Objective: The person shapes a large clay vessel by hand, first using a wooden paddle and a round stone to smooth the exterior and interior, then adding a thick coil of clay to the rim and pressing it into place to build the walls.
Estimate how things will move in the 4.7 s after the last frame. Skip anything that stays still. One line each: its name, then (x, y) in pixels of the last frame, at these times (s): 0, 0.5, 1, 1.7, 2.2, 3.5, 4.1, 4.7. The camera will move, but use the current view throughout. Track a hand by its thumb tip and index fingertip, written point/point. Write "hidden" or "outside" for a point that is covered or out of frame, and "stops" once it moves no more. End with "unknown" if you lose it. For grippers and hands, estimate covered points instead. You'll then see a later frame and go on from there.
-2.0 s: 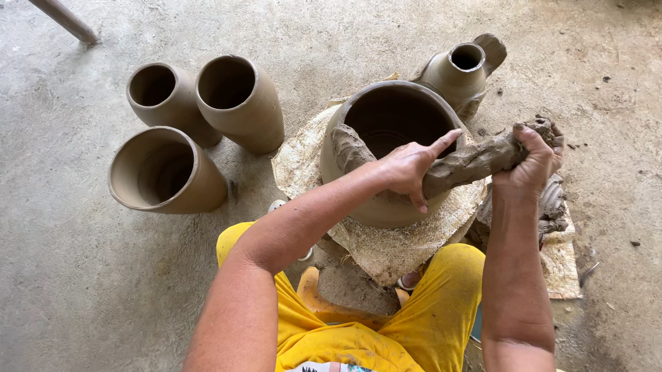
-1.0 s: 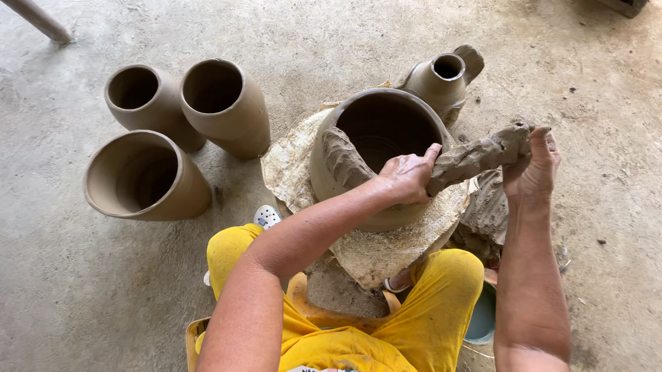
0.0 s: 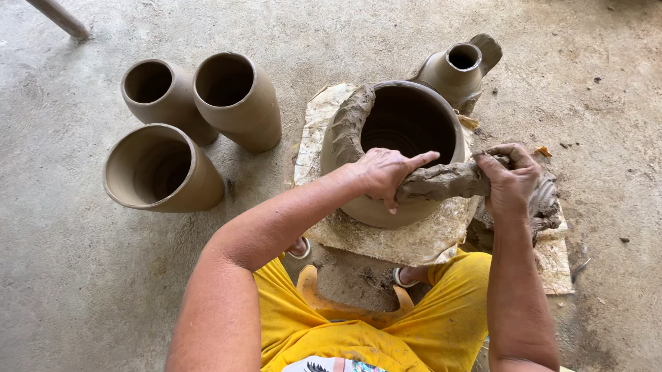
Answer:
thick clay coil: (440, 182) (439, 181) (445, 178) (455, 166) (458, 156) (430, 173) (435, 168) (440, 158)
left hand: (388, 214)/(438, 147) (395, 216)/(441, 147) (410, 213)/(449, 141) (438, 210)/(460, 120) (441, 194)/(446, 121) (401, 205)/(448, 125) (417, 207)/(458, 122) (427, 202)/(440, 112)
right hand: (484, 153)/(492, 153) (479, 155)/(488, 155) (485, 146)/(493, 146) (476, 131)/(483, 128) (473, 116)/(481, 118) (451, 142)/(450, 147) (455, 135)/(451, 152) (445, 181)/(475, 178)

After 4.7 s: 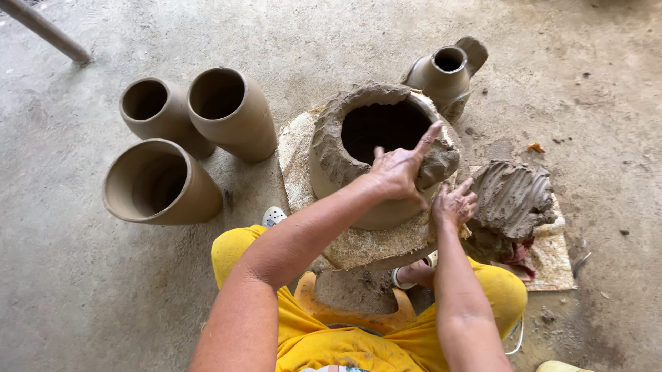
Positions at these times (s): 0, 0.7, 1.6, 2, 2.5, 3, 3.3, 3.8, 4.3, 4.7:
left hand: (426, 207)/(433, 118) (422, 206)/(450, 122) (418, 195)/(440, 126) (415, 212)/(451, 127) (420, 207)/(454, 122) (432, 203)/(444, 127) (436, 190)/(423, 154) (430, 172)/(418, 163) (398, 183)/(380, 160) (431, 173)/(405, 160)
right hand: (446, 185)/(476, 180) (458, 201)/(482, 205) (447, 196)/(477, 194) (462, 189)/(490, 185) (446, 197)/(475, 195) (437, 202)/(467, 207) (430, 203)/(462, 208) (432, 201)/(466, 203) (457, 150)/(459, 143) (450, 159)/(453, 161)

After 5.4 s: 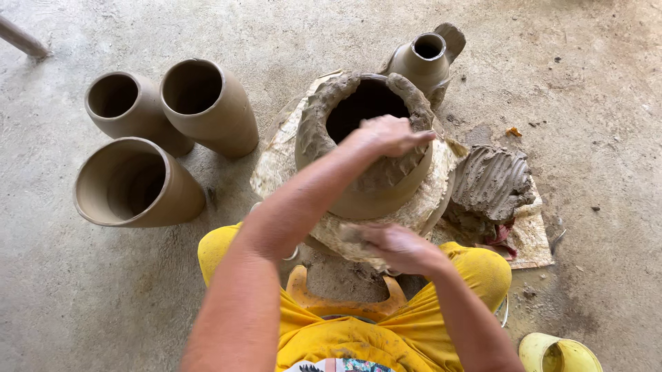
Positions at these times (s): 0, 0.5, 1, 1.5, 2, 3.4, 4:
left hand: (431, 137)/(393, 143) (364, 190)/(362, 157) (409, 174)/(386, 160) (446, 151)/(399, 141) (378, 170)/(365, 152) (413, 138)/(384, 97) (359, 199)/(348, 136)
right hand: (374, 237)/(356, 232) (444, 121)/(427, 99) (435, 157)/(436, 156) (382, 207)/(380, 211) (453, 163)/(452, 160) (345, 229)/(344, 230) (415, 188)/(412, 181)

